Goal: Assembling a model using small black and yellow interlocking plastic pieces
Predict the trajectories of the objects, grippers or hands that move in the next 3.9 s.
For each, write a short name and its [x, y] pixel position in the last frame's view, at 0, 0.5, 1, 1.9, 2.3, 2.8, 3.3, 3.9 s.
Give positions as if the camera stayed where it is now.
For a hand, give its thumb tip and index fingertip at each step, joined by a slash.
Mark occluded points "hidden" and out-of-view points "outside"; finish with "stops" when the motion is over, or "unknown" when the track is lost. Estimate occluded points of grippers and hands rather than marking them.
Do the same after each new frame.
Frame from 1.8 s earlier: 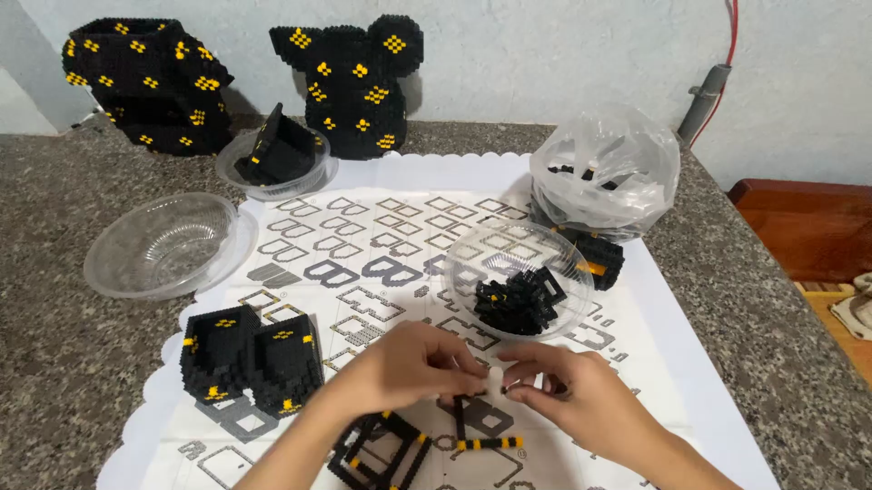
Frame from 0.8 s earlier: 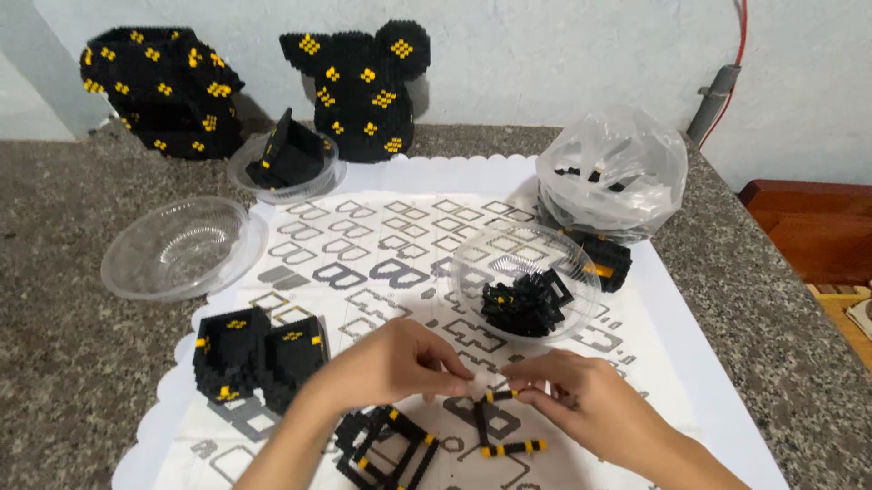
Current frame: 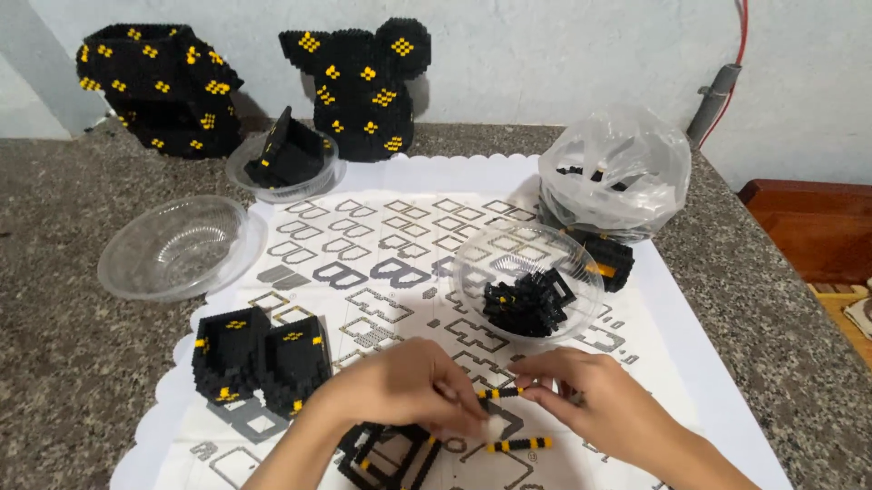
small white plastic hammer: [489, 429] [524, 429] [500, 360] [468, 324] hidden hidden hidden hidden
U-shaped black and yellow brick frame: [496, 421] [493, 421] [489, 416] [486, 415] [484, 394] [486, 387] [477, 358] [484, 377]
clear plastic bowl of loose black bricks: [527, 283] [527, 283] [527, 283] [527, 283] [527, 283] [527, 283] [535, 281] [550, 301]
left hand: [489, 435]/[480, 432] [510, 433]/[519, 428] [512, 360]/[502, 375] [468, 330]/[466, 325] [485, 328]/[478, 310] [505, 364]/[505, 365] [492, 339]/[499, 339] [499, 355]/[501, 351]
right hand: [527, 389]/[508, 370] [531, 393]/[511, 378] [530, 391]/[508, 369] [530, 388]/[510, 367] [538, 383]/[528, 375] [544, 368]/[541, 356] [548, 353]/[562, 355] [554, 347]/[549, 342]

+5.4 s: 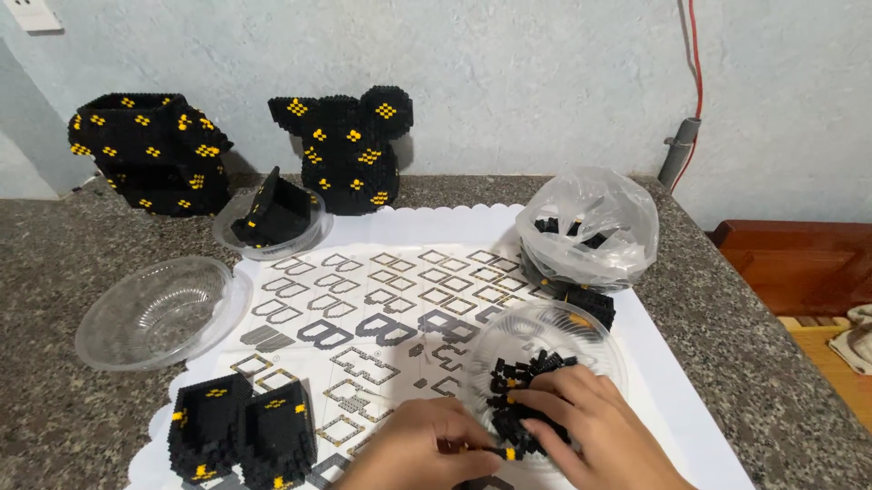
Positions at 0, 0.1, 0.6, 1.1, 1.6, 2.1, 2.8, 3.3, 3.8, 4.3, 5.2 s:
U-shaped black and yellow brick frame: [485, 457] [485, 458] [489, 457] [484, 449] [474, 455] [466, 453] [418, 403] [323, 346] [371, 361] [405, 389] outside
clear plastic bowl of loose black bricks: [542, 376] [545, 375] [546, 377] [546, 373] [540, 371] [528, 365] [521, 366] [517, 357] stops
left hand: [495, 461]/[495, 456] [497, 463]/[495, 455] [499, 466]/[497, 454] [497, 456]/[495, 447] [490, 446]/[488, 439] [487, 423]/[485, 420] [422, 366]/[436, 359] [305, 314]/[310, 312] [366, 323]/[372, 329] [424, 356]/[430, 361] outside/[495, 475]
right hand: [523, 423]/[508, 399] [520, 424]/[512, 399] [521, 417]/[517, 405] [528, 412]/[529, 409] [552, 409]/[580, 436] [526, 443]/outside [538, 437]/[543, 479] [546, 425]/[535, 453] [528, 443]/[530, 469] [508, 448]/[507, 480] [514, 456]/[509, 476]

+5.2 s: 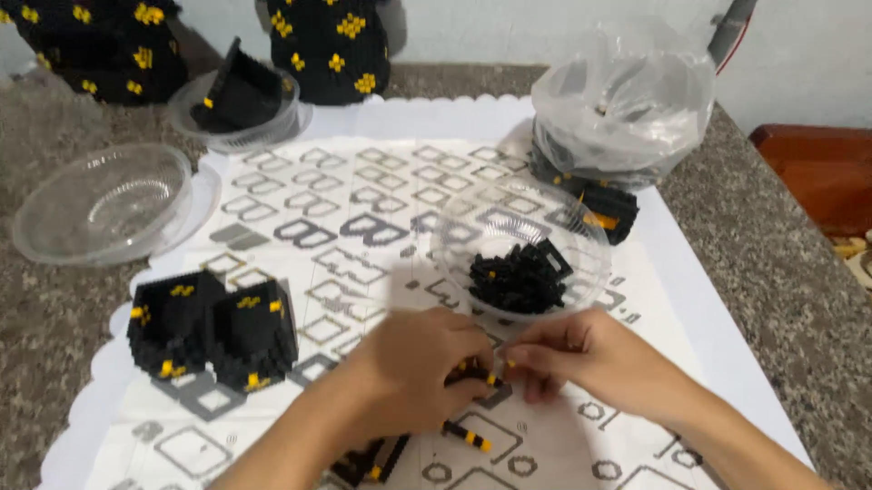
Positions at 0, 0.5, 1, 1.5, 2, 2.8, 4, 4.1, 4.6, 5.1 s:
U-shaped black and yellow brick frame: [459, 410] [448, 381] [432, 386] [400, 337] [432, 364] [446, 382] [451, 380] [450, 380] [454, 390] [449, 387]
tiny yellow brick: [511, 363] [504, 358] [497, 360] [499, 364] [497, 352] [496, 346] [501, 348] [502, 349] hidden hidden
left hand: [486, 390]/[489, 373] [476, 347]/[485, 329] [467, 351]/[461, 353] [436, 302]/[432, 313] [472, 327]/[481, 339] [487, 344]/[499, 338] [485, 341]/[505, 340] [483, 342]/[505, 338] [482, 349]/[509, 345] [394, 316]/[410, 278]
right hand: [511, 354]/[504, 374] [510, 355]/[491, 361] [503, 361]/[487, 362] [507, 363]/[489, 365] [505, 356]/[487, 343] [513, 353]/[503, 335] [512, 351]/[502, 333] [512, 353]/[504, 335] [507, 359]/[499, 342] [498, 362]/[498, 365]

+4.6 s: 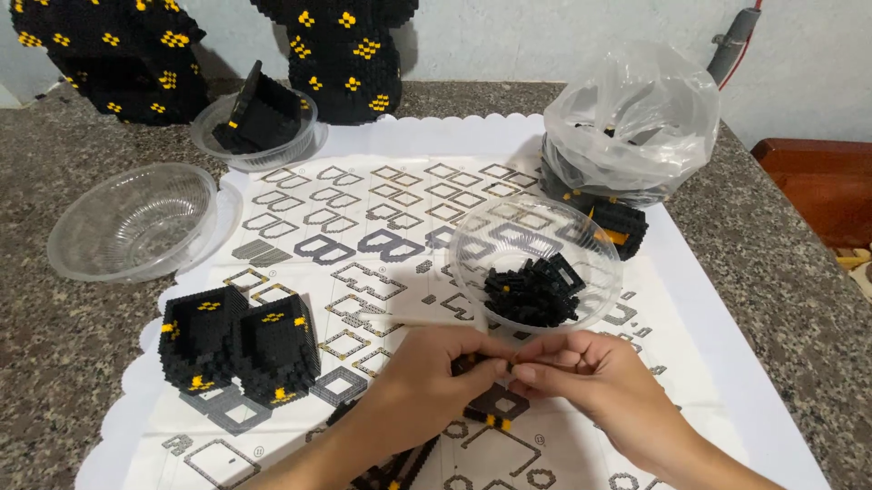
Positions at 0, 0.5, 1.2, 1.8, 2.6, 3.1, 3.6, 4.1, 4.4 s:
small white plastic hammer: [465, 326] [465, 326] [501, 355] [494, 361] [461, 355] [456, 356] [456, 403] [473, 418] [503, 350]
left hand: [499, 362]/[524, 358] [412, 331]/[425, 293] [474, 352]/[473, 364] [468, 359]/[474, 365] [438, 352]/[434, 362] [435, 356]/[430, 361] [426, 393]/[428, 391] [454, 407]/[426, 409] [482, 351]/[485, 346]
right hand: [522, 371]/[513, 354] [513, 374]/[513, 377] [536, 377]/[524, 379] [548, 380]/[535, 381] [541, 377]/[541, 382] [541, 376]/[541, 381] [539, 374]/[533, 382] [542, 376]/[535, 380] [539, 376]/[530, 385]

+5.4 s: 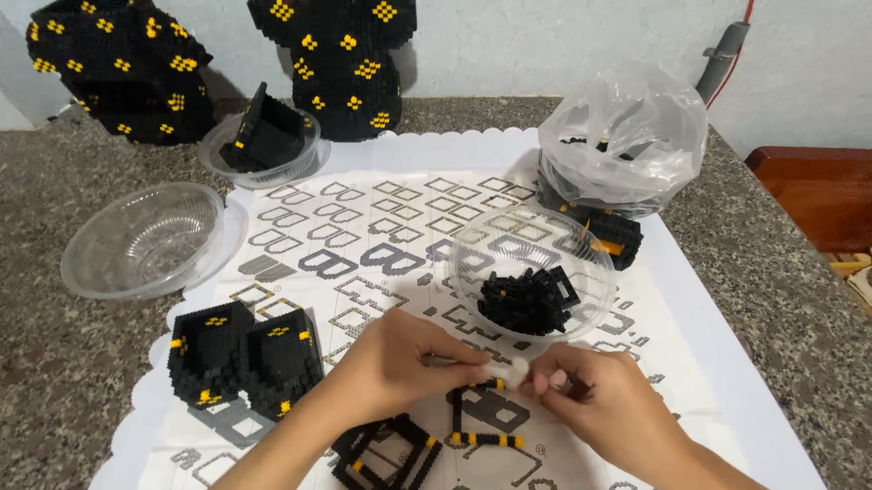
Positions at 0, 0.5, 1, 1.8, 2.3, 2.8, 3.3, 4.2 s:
small white plastic hammer: [504, 370] [462, 324] hidden hidden hidden [418, 288] stops
clear plastic bowl of loose black bricks: [531, 276] [531, 276] [531, 273] [532, 277] [533, 282] [545, 289] stops
left hand: [481, 379]/[485, 360] [444, 328]/[438, 322] [425, 295]/[436, 248] [464, 323]/[476, 315] [469, 338]/[477, 337] [476, 346]/[482, 352] [472, 339]/[483, 348] [467, 334]/[480, 335]
right hand: [544, 387]/[539, 396] [533, 383]/[530, 397] [593, 329]/[583, 357] [588, 310]/[597, 304] [594, 297]/[598, 296] [572, 332]/[574, 286] [573, 328]/[569, 294] [573, 328]/[576, 254]

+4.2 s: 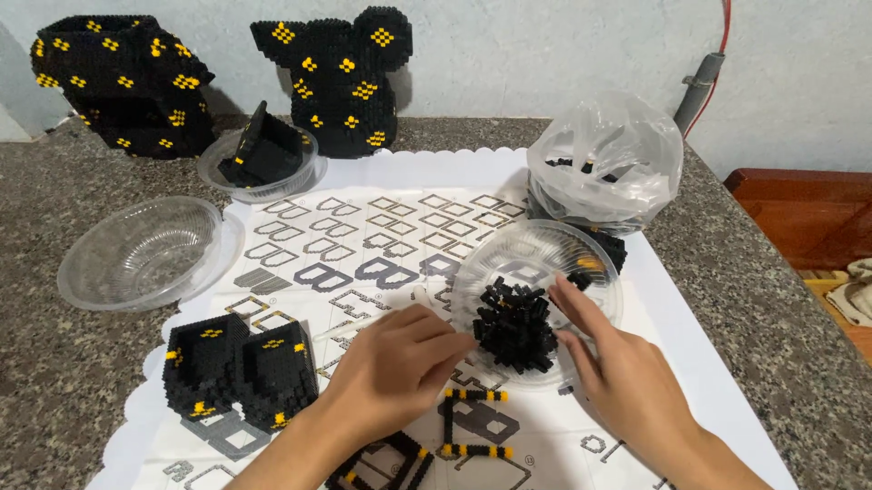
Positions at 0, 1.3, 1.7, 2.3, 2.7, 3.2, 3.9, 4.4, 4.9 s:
clear plastic bowl of loose black bricks: [537, 305] [552, 320] [554, 320] [553, 320] [556, 320] [561, 319] [563, 319] [503, 299] [529, 281]
left hand: [458, 347]/[471, 348] [468, 363]/[476, 362] [467, 363]/[477, 363] [468, 364]/[478, 362] [469, 365]/[481, 365] [472, 369]/[487, 367] [477, 363]/[493, 347] [464, 338]/[454, 336] [467, 361]/[472, 317]
right hand: [560, 342]/[562, 270] [547, 372]/[522, 331] [544, 373]/[523, 326] [547, 366]/[523, 332] [555, 372]/[533, 321] [550, 368]/[539, 330] [563, 361]/[543, 349] [576, 344]/[563, 335] [517, 405]/[512, 394]

